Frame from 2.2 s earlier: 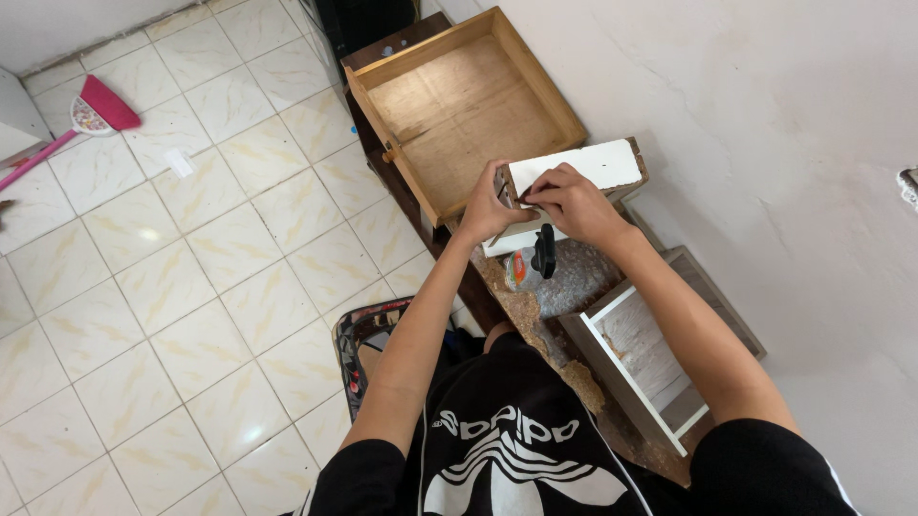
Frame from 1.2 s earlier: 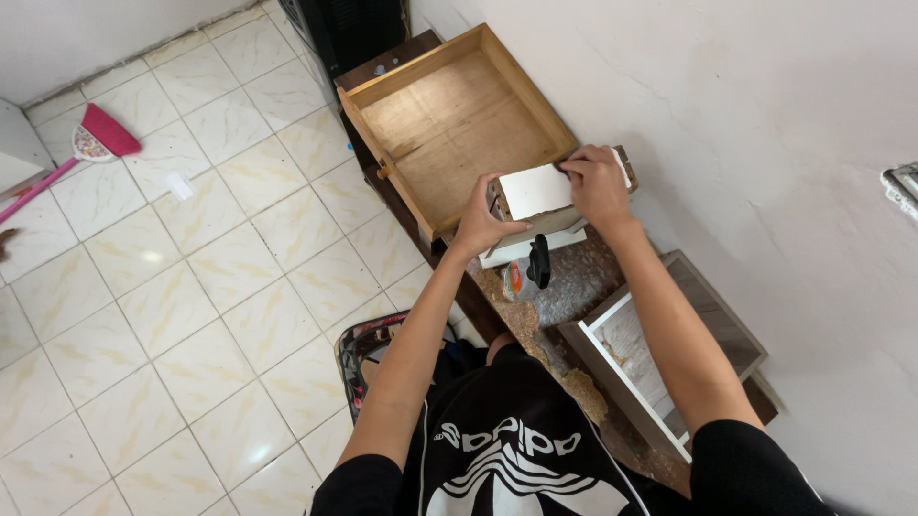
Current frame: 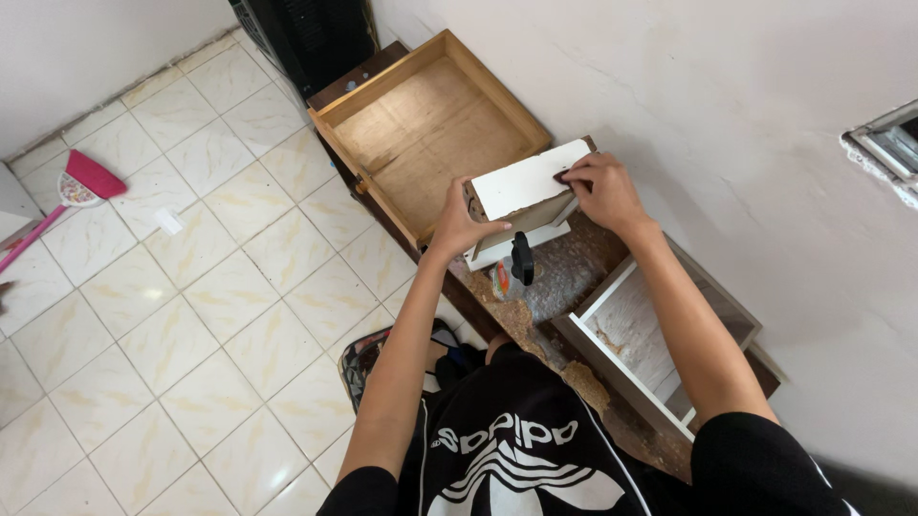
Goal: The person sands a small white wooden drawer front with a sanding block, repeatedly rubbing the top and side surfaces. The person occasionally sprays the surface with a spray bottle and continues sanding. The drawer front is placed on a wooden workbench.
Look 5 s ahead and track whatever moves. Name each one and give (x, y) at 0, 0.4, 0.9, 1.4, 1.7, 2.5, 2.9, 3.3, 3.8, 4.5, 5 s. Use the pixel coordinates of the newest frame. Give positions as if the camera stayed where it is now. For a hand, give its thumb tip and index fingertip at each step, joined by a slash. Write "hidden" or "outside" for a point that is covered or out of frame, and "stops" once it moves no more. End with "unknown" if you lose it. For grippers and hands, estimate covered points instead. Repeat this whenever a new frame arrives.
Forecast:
dark red sanding pad: (565, 176) (529, 188) (558, 154) (569, 152) (521, 175) (590, 232) (578, 242) (587, 259) (616, 249) (621, 261) (618, 264)
clear spray bottle with black trigger: (509, 272) (509, 272) (509, 272) (509, 272) (509, 272) (509, 272) (509, 272) (530, 275) (546, 288) (569, 295) (559, 294)
left hand: (512, 230)/(472, 180) (528, 217)/(485, 173) (527, 218)/(488, 176) (529, 219)/(490, 175) (529, 216)/(489, 175) (483, 264)/(452, 238) (539, 302)/(509, 253) (561, 271)/(532, 240) (592, 286)/(583, 265) (622, 299)/(611, 278) (612, 307)/(593, 267)
right hand: (575, 182)/(566, 177) (539, 198)/(530, 193) (564, 160)/(557, 155) (576, 160)/(566, 154) (531, 185)/(519, 179) (598, 225)/(585, 211) (588, 233)/(574, 222) (594, 255)/(584, 235) (631, 248)/(616, 225) (636, 257)/(620, 235) (633, 261)/(616, 240)

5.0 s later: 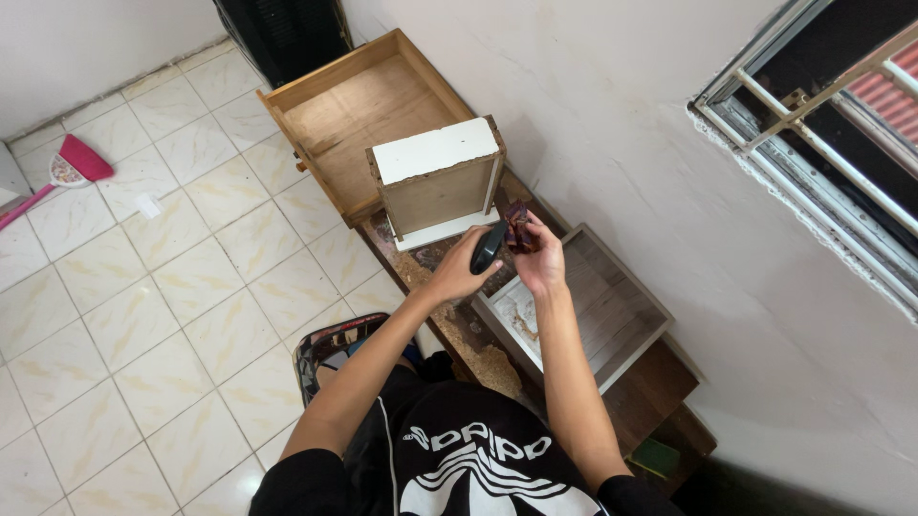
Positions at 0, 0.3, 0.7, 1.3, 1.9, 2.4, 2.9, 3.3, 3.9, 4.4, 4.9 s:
dark red sanding pad: (521, 229) (519, 242) (512, 245) (535, 175) (461, 130) (459, 114) (448, 129) (456, 133) (461, 127) (421, 150) (395, 155)
left hand: (505, 265)/(493, 229) (494, 259)/(479, 226) (495, 264)/(465, 222) (424, 193)/(365, 149) (422, 162)/(388, 138) (435, 176)/(384, 134) (430, 179)/(378, 134) (422, 173)/(377, 137) (422, 178)/(388, 140) stops
right hand: (532, 225)/(521, 207) (531, 234)/(519, 218) (525, 242)/(509, 221) (533, 183)/(531, 164) (465, 147)/(461, 136) (475, 125)/(460, 121) (467, 135)/(450, 131) (474, 139)/(459, 135) (476, 139)/(463, 130) (445, 160)/(428, 155) (421, 166)/(403, 163)

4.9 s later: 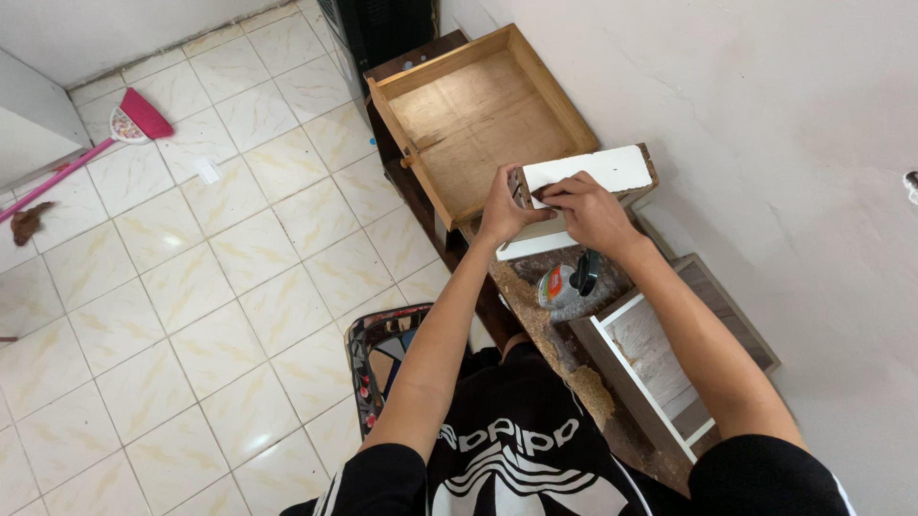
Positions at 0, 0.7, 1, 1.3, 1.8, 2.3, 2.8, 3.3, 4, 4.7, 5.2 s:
dark red sanding pad: (542, 193) (561, 191) (544, 164) (540, 170) (544, 189) (542, 177) (623, 150) (633, 165) (616, 161) (587, 161) (590, 167)
right hand: (571, 209)/(550, 203) (589, 207)/(561, 192) (563, 186)/(540, 166) (561, 192)/(538, 172) (573, 207)/(541, 195) (564, 198)/(541, 181) (632, 170)/(620, 150) (647, 182)/(630, 164) (628, 174)/(612, 160) (603, 174)/(584, 160) (605, 181)/(585, 169)

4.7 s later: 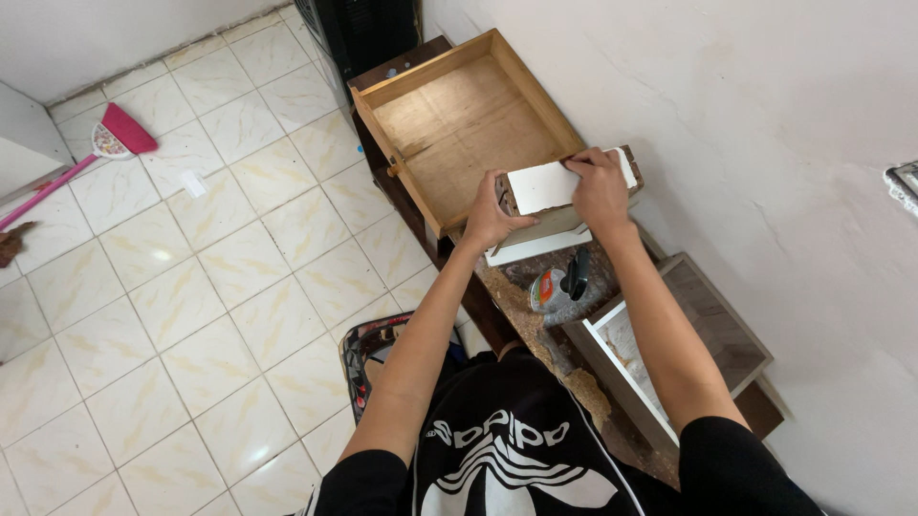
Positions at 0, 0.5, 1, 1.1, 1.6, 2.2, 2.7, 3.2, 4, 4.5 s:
dark red sanding pad: (569, 163) (573, 170) (545, 192) (569, 180) (529, 188) (543, 196) (519, 179) (574, 162) (574, 167) (614, 145)
left hand: (539, 223)/(507, 175) (540, 221)/(508, 173) (539, 222)/(507, 172) (539, 220)/(506, 171) (538, 219)/(508, 172) (538, 219)/(505, 170) (536, 219)/(509, 173) (540, 218)/(507, 172) (570, 208)/(519, 152) (570, 208)/(517, 153)
right hand: (586, 176)/(567, 163) (588, 184)/(568, 171) (572, 204)/(546, 194) (591, 194)/(566, 181) (553, 204)/(528, 191) (566, 208)/(543, 196) (540, 197)/(520, 183) (587, 178)/(570, 161) (592, 185)/(572, 169) (630, 158)/(612, 145)

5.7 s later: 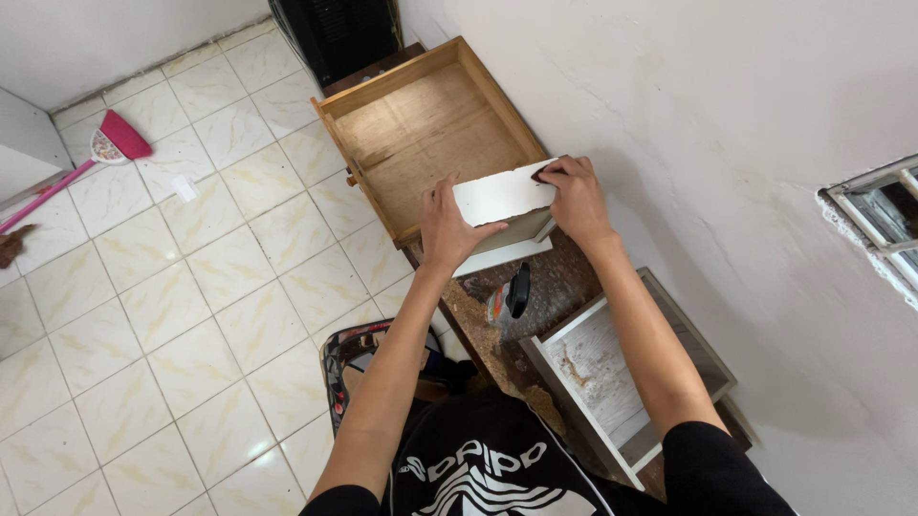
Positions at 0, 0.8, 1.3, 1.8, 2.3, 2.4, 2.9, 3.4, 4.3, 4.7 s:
dark red sanding pad: (542, 176) (529, 172) (538, 166) (547, 182) (523, 205) (547, 189) (528, 206) (495, 202) (543, 188) (503, 200)
right hand: (562, 188)/(540, 174) (553, 185)/(530, 172) (558, 179)/(538, 166) (571, 190)/(545, 180) (547, 219)/(522, 207) (569, 201)/(544, 188) (553, 224)/(529, 210) (520, 221)/(497, 206) (561, 202)/(539, 191) (527, 213)/(504, 203)

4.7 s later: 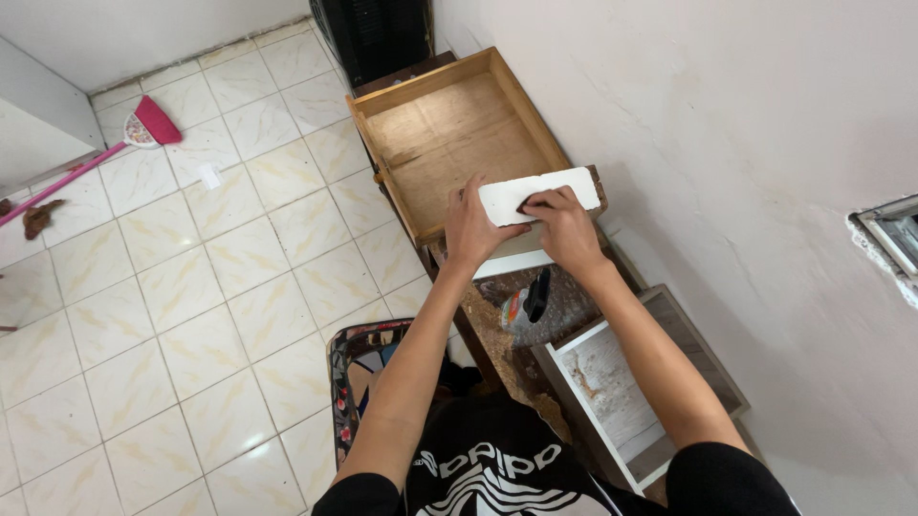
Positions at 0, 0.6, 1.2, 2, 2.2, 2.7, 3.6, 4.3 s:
dark red sanding pad: (528, 206) (530, 197) (561, 180) (518, 198) (538, 213) (513, 192) (510, 216) (523, 215)
left hand: (531, 232)/(480, 177) (529, 236)/(483, 181) (529, 235)/(484, 181) (527, 234)/(483, 178) (528, 235)/(483, 180) (526, 232)/(482, 178) (517, 236)/(462, 175) (513, 235)/(467, 180)
right hand: (551, 221)/(529, 209) (552, 211)/(531, 197) (577, 191)/(558, 180) (542, 208)/(520, 196) (560, 225)/(537, 216) (536, 208)/(513, 193) (534, 231)/(511, 219) (550, 228)/(521, 216)

